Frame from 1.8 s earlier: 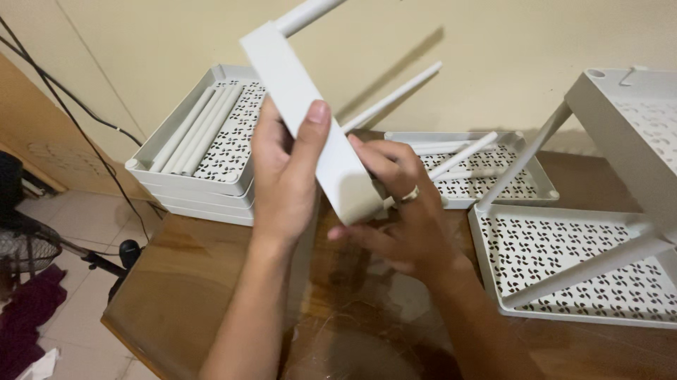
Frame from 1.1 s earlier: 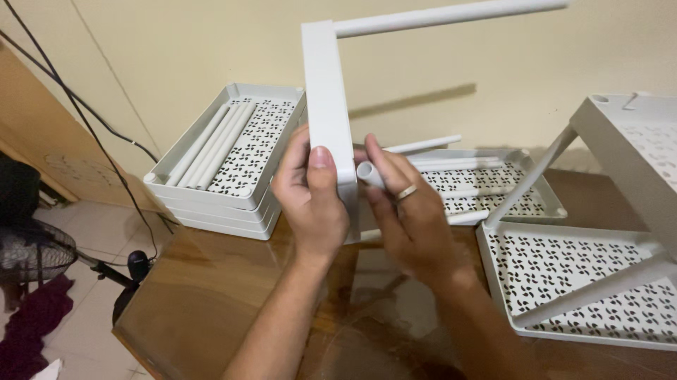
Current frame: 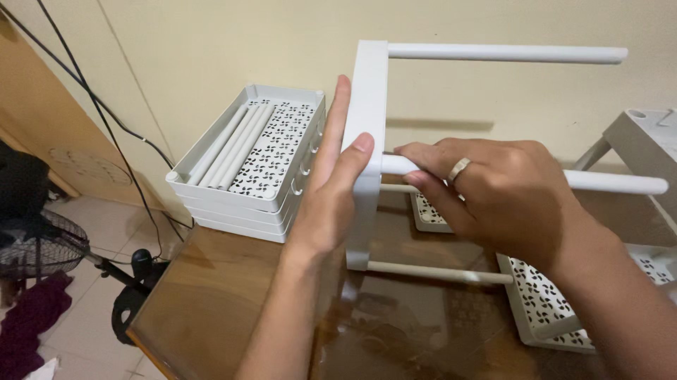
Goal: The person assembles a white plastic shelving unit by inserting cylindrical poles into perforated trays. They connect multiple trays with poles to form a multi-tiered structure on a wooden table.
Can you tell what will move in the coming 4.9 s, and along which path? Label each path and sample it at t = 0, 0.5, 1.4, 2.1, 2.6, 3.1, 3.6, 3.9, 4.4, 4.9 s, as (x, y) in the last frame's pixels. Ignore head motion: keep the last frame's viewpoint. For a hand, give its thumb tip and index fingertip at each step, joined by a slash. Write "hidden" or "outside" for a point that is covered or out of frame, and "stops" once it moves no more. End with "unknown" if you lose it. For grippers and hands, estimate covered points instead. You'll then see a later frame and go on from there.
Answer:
white perforated tray with attached poles: (366, 142) (383, 137) (383, 136) (371, 111) (377, 115) (381, 112) (380, 111) (376, 121) (368, 119) (374, 107)
white plastic pole: (524, 175) (556, 183) (540, 170) (505, 149) (519, 156) (529, 163) (529, 169) (522, 171) (526, 165) (533, 165)
single white tray holding loose poles: (465, 206) (465, 206) (465, 206) (465, 206) (481, 193) (470, 204) stops
left hand: (363, 139)/(343, 88) (398, 156)/(363, 85) (390, 151)/(395, 116) (387, 136)/(398, 132) (389, 144)/(400, 139) (390, 146)/(397, 140) (384, 143)/(394, 146) (383, 150)/(391, 151) (399, 155)/(391, 147) (406, 149)/(394, 144)
right hand: (410, 175)/(407, 159) (429, 188)/(430, 166) (413, 189)/(417, 170) (436, 234)/(446, 217) (442, 229)/(439, 208) (422, 192)/(432, 170) (411, 181)/(418, 163) (401, 182)/(417, 166) (412, 189)/(425, 168) (405, 184)/(423, 167)

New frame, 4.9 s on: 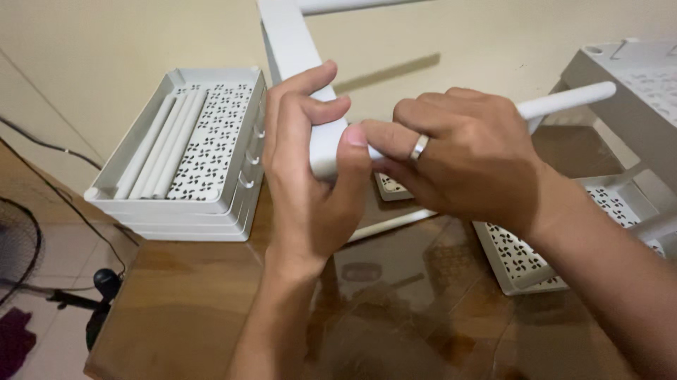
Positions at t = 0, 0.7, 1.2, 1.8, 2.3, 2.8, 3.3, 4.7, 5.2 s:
white perforated tray with attached poles: (301, 79) (302, 106) (272, 101) hidden hidden outside hidden hidden hidden
white plastic pole: (495, 118) (480, 95) (493, 74) hidden hidden outside hidden outside outside
left hand: (350, 125)/(336, 120) (329, 146)/(272, 79) (316, 149)/(298, 137) unknown
right hand: (359, 164)/(375, 140) (366, 151)/(364, 116) (339, 128)/(326, 88) outside outside outside outside outside outside

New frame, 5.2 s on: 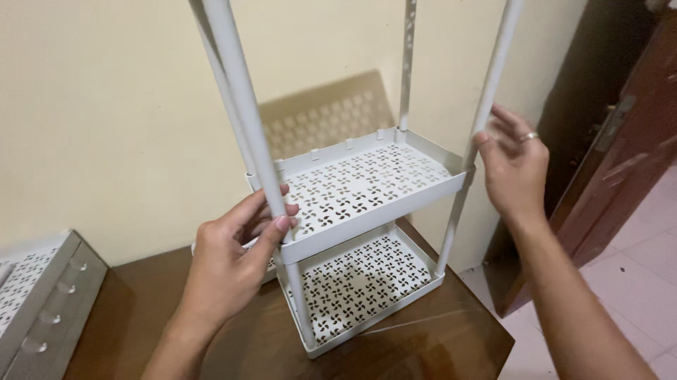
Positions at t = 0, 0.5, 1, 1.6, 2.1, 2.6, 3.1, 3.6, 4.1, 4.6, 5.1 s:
white plastic pole: (494, 74) (473, 113) stops
left hand: (285, 222)/(282, 189) (286, 225)/(288, 193) (296, 233)/(286, 205) (296, 241)/(284, 214) (287, 226)/(283, 200) (301, 195)/(305, 176) (293, 196)/(296, 184) (294, 200)/(298, 181) (280, 211)/(287, 198) (256, 177)/(257, 167) (280, 163)/(281, 159)
right hand: (478, 133)/(487, 110) (286, 209)/(274, 176) (285, 205)/(287, 201) (288, 203)/(284, 195) (293, 209)/(294, 204) (306, 210)/(302, 210) (305, 214)/(299, 204) (303, 215)/(299, 200) (308, 219)/(313, 203) (306, 165)/(313, 151) (279, 150)/(294, 151)

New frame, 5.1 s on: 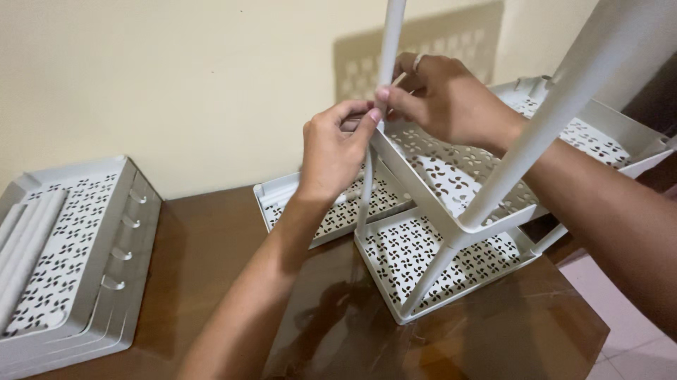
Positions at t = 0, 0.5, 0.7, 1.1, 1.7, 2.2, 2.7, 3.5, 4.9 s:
white plastic pole: outside outside outside outside outside outside outside (502, 113) (581, 105)
white tiered shelf unit: (476, 201) (476, 201) (476, 201) (476, 201) (476, 201) (469, 204) (439, 224) (302, 261) (354, 263)
left hand: (377, 113)/(375, 107) (389, 120)/(384, 115) (391, 120)/(386, 117) (386, 117)/(382, 116) (363, 116)/(367, 106) (449, 208)/(427, 175) (338, 226)/(332, 190) (373, 244)/(375, 217) (488, 186)/(471, 190)
right hand: (382, 95)/(394, 97) (382, 96)/(390, 95) (385, 99)/(392, 98) (376, 101)/(385, 100) (387, 99)/(383, 81) (536, 120)/(525, 109) (640, 150)/(627, 133) (465, 210)/(446, 188) (516, 124)/(476, 110)

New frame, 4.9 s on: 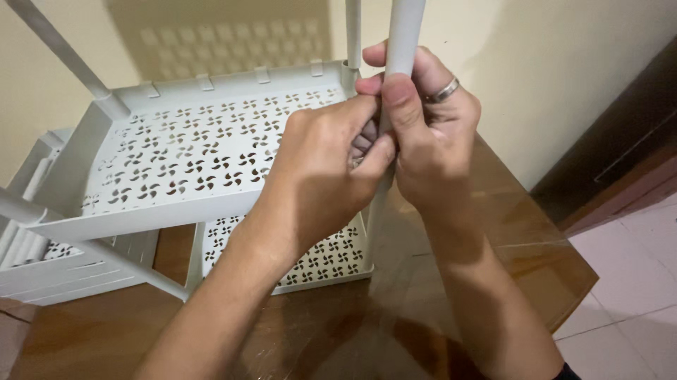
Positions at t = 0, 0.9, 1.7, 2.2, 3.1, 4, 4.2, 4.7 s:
white plastic pole: (403, 47) (439, 58) (439, 58) (439, 58) (439, 58) (399, 94) (406, 93) (407, 42)
left hand: (386, 139)/(374, 143) (333, 61)/(331, 45) (373, 48)/(359, 18) (386, 19)/(366, 16) (376, 27)/(368, 24) (399, 123)/(386, 92) (400, 117)/(389, 108) (217, 182)/(188, 144)
right hand: (393, 75)/(373, 64) (370, 48)/(375, 21) (368, 63)/(363, 50) (373, 55)/(369, 55) (379, 51)/(374, 53) (396, 133)/(393, 125) (389, 141)/(385, 142) (387, 145)/(387, 118)

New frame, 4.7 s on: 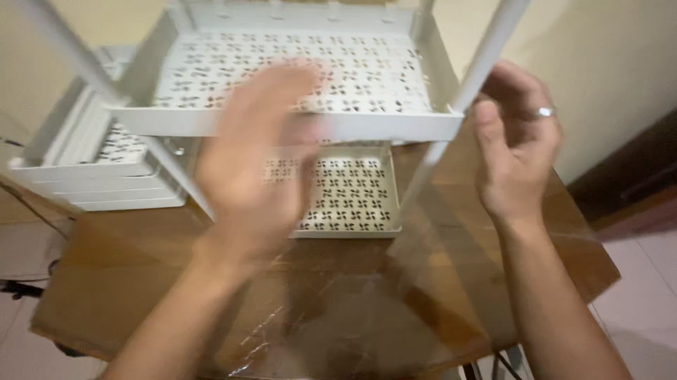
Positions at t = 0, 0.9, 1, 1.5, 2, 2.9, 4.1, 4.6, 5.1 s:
white plastic pole: (489, 53) (489, 53) (489, 53) outside outside outside hidden outside (596, 93)
white tiered shelf unit: (307, 127) (307, 127) (307, 127) (354, 124) (330, 144) (425, 162) (597, 160) (523, 139) (486, 131)
single white tray holding loose poles: hidden (369, 136) (369, 136) (369, 136) (369, 136) (369, 136) (360, 132) (323, 161) (320, 180)
left hand: (321, 110)/(305, 65) outside outside outside (117, 97)/(176, 54) (305, 148)/(327, 117) (367, 165)/(372, 156) (322, 192)/(324, 187) (308, 225)/(307, 210)
right hand: (482, 100)/(483, 73) outside outside outside (555, 75)/(508, 40) outside/(637, 130) outside (620, 150)/(650, 153) (403, 179)/(419, 159)

